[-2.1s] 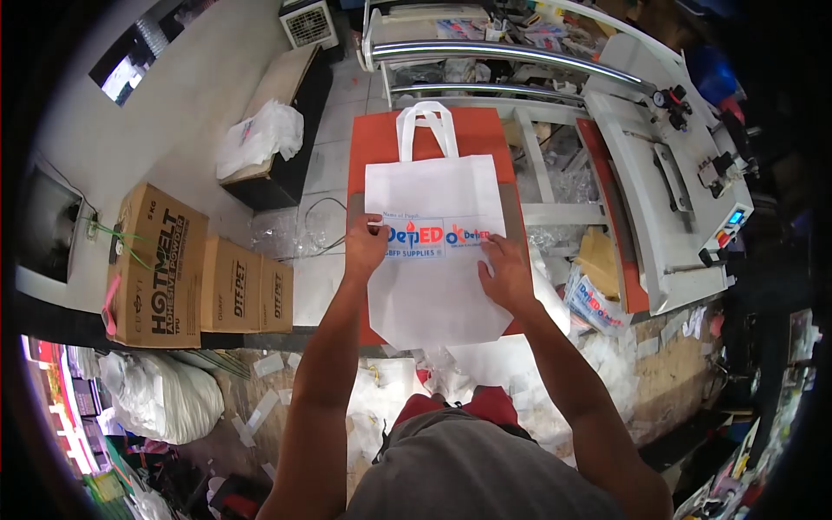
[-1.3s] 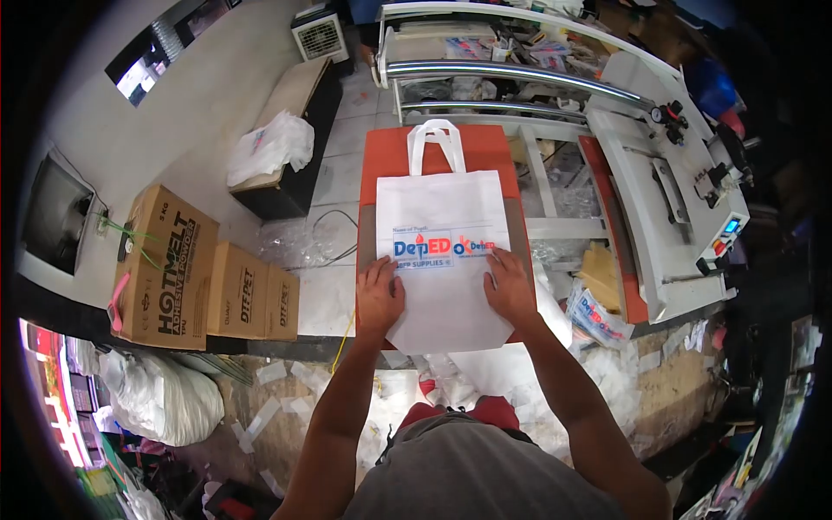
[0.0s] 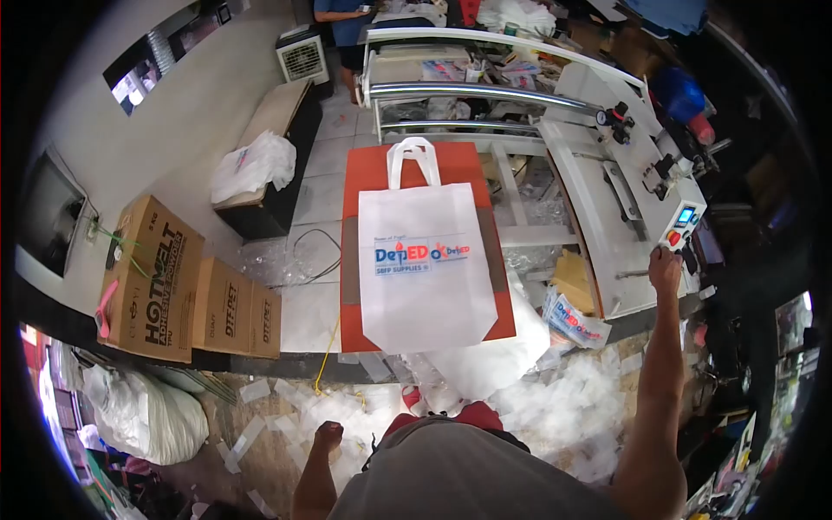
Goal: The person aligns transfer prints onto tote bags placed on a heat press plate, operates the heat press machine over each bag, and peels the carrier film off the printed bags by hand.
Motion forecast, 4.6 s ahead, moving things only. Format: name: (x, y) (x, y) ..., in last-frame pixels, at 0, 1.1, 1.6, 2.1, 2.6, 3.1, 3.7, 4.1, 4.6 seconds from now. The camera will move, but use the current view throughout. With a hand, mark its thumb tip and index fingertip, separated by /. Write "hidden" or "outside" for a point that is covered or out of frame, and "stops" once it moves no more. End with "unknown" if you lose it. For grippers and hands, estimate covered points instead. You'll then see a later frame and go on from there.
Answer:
white sliding heat press head: (624, 201) (438, 225) (407, 220) stops
DepED logo transfer film: hidden (624, 234) (624, 234) (624, 234) (624, 234) (624, 235) (511, 351) hidden hidden
white tote bag: hidden hidden hidden hidden hidden hidden hidden (507, 330) (494, 348)
left hand: (341, 426)/(339, 429) (443, 457)/(445, 461) (460, 502)/(463, 503) (462, 485)/(460, 486) (631, 303)/(631, 298) (649, 239)/(648, 233) (533, 362)/(529, 366) (551, 428)/(544, 429) (508, 457)/(503, 459)
right hand: (658, 246)/(659, 252) (497, 286)/(486, 273) (548, 351)/(543, 339) (620, 382)/(621, 385) (673, 262)/(675, 256) (660, 252)/(665, 239) (664, 252)/(665, 246) (547, 336)/(547, 332) (518, 326)/(524, 325)

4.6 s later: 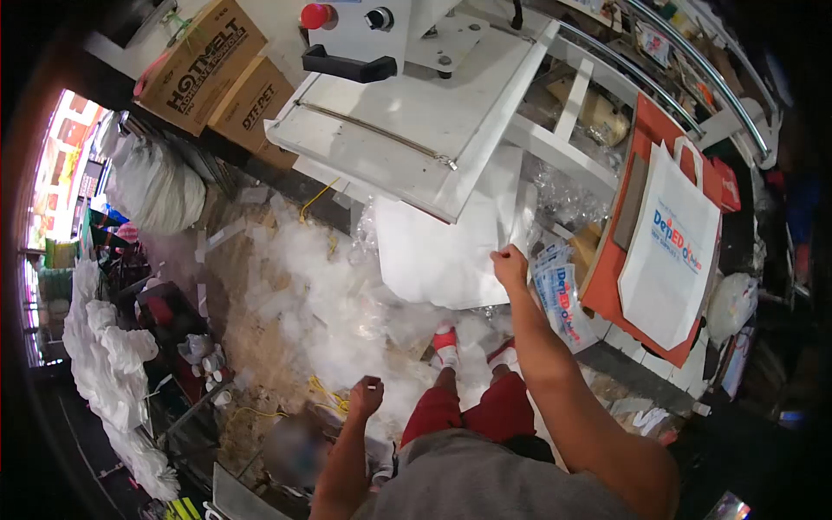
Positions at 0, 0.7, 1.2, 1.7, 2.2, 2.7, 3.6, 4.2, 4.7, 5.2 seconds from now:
white tote bag: (442, 247) (581, 370) hidden (688, 260) (694, 264) (679, 254) (653, 248) (666, 253) (661, 259) (661, 259)
left hand: (380, 379)/(376, 377) (459, 284)/(453, 237) (778, 166)/(788, 142) (642, 263)/(650, 241) (669, 270)/(678, 249) (681, 274)/(689, 252) unknown
right hand: (492, 249)/(500, 253) (661, 340)/(675, 308) unknown

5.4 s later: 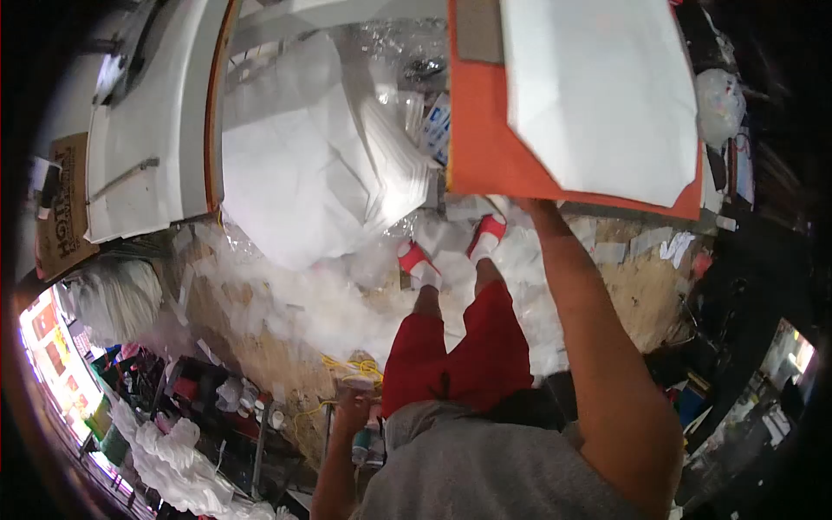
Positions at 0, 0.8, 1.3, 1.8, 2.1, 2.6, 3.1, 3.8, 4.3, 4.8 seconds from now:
white sliding heat press head: (133, 81) (133, 81) (133, 81) (133, 81) (133, 81) (133, 81) (133, 81) (133, 81) (133, 81) (142, 13)
DepED logo transfer film: hidden (522, 204) (542, 208) (655, 191) (639, 29) (636, 25) (632, 22) stops
left hand: (366, 394)/(363, 389) (385, 373)/(380, 366) (419, 340)/(415, 325) (585, 154)/(572, 128) outside (573, 37)/outside (574, 49)/(571, 10) (545, 56)/(533, 12) (351, 389)/(350, 380) (365, 407)/(370, 399)
right hand: (504, 177)/(514, 157) (515, 172)/(522, 153) (546, 180)/(553, 162) (716, 182)/(711, 158) (732, 96)/(739, 80) (693, 99)/(698, 79) (695, 100)/(696, 79) (723, 102)/(726, 88) unknown

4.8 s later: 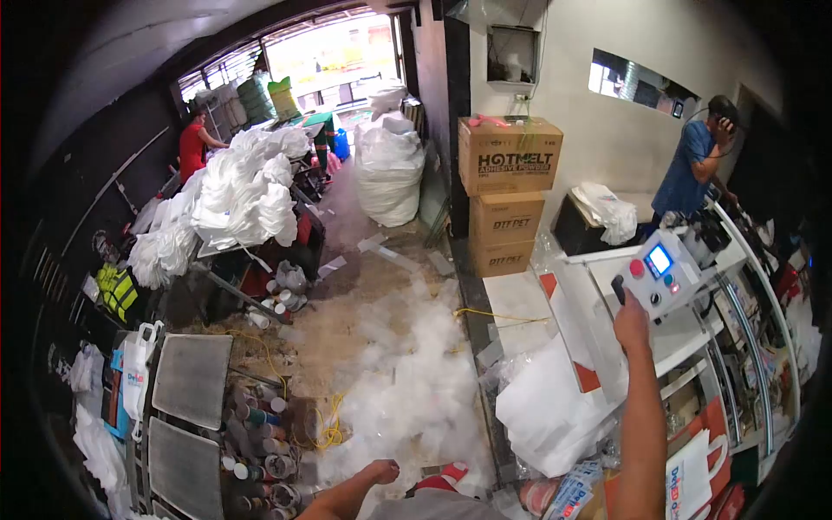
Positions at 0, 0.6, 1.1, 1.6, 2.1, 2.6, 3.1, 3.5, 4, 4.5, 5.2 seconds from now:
white sliding heat press head: (657, 292) (680, 403) (692, 466) (695, 489) stops
DepED logo transfer film: hidden (619, 314) (619, 314) (619, 314) (618, 312) (557, 242) (489, 406) hidden hidden hidden hidden
white tote bag: hidden hidden hidden hidden hidden hidden (553, 432) (534, 410) (555, 415) (551, 418) (558, 406)
left hand: (396, 468)/(395, 470) (456, 436)/(451, 437) (492, 440)/(492, 436) (525, 377)/(523, 376) (624, 338)/(636, 329) (558, 241)/(554, 240) (468, 402)/(467, 401) (446, 376)/(445, 374) (479, 409)/(478, 407) (452, 418)/(461, 413) (547, 405)/(540, 408)
right hand: (624, 305)/(628, 285) (668, 417)/(668, 423) (679, 479)/(678, 488) (652, 452)/(656, 451) (616, 360)/(638, 366) (622, 379)/(629, 391) (572, 436)/(579, 446) (568, 420)/(572, 425) (582, 431)/(586, 435) (593, 439)/(600, 437) (610, 364)/(612, 365)

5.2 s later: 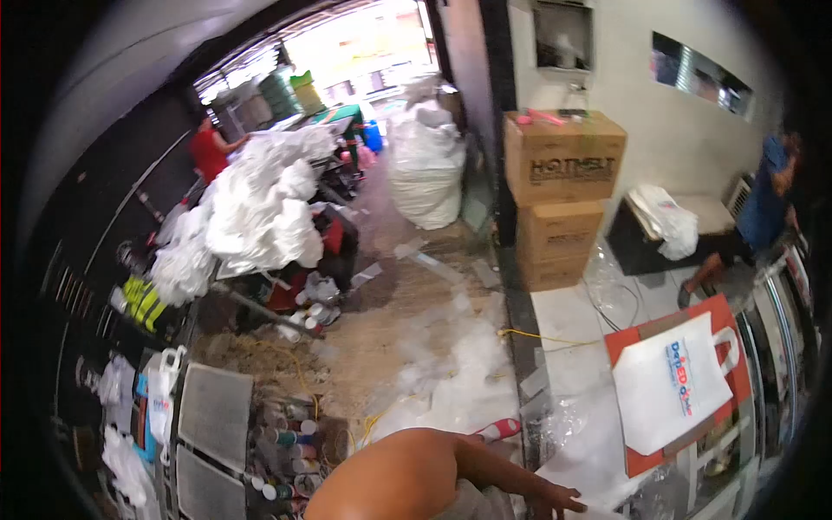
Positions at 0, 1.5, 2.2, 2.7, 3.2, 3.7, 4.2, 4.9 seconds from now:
white tote bag: (598, 507) (744, 369) (716, 365) (677, 380) (676, 372) (672, 382) (675, 376) (671, 374)
left hand: (587, 495)/(580, 487) (733, 323)/(746, 305) (683, 325)/(690, 320) (642, 346)/(655, 339) (652, 357)/(656, 360) (657, 369)/(670, 363) (652, 384)/(673, 369) (648, 399)/(680, 379)

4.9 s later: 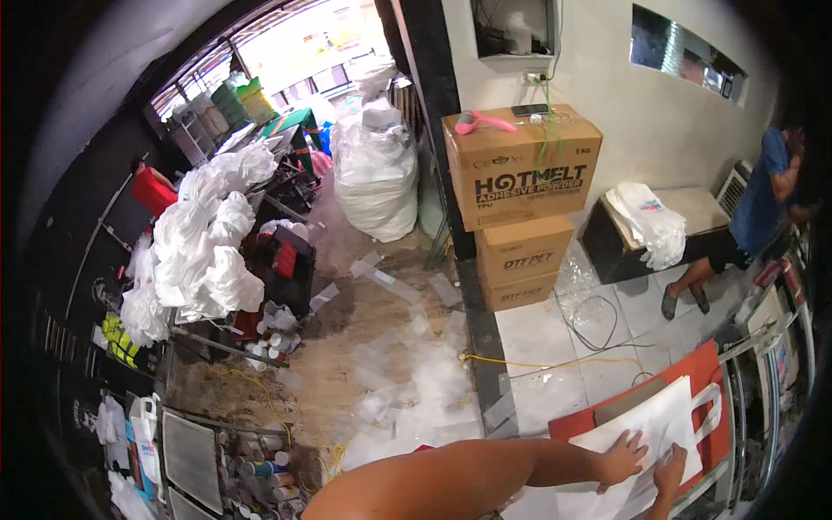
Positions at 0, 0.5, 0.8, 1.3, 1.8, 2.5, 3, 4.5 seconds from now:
white tote bag: (630, 455) (618, 468) (621, 460) (613, 444) (621, 452) (623, 453) (624, 453) (618, 435)
left hand: (595, 489)/(638, 466) (624, 474)/(640, 458) (607, 489)/(647, 464) (599, 495)/(643, 475) (618, 475)/(639, 459) (608, 445)/(629, 433) (606, 436)/(623, 425) (488, 408)/(490, 401)
right hand: (661, 461)/(675, 442) (753, 437)/(763, 428) (705, 461)/(708, 458) (672, 458)/(687, 451) (617, 515)/(628, 506) (620, 506)/(645, 495) (634, 500)/(644, 491) outside

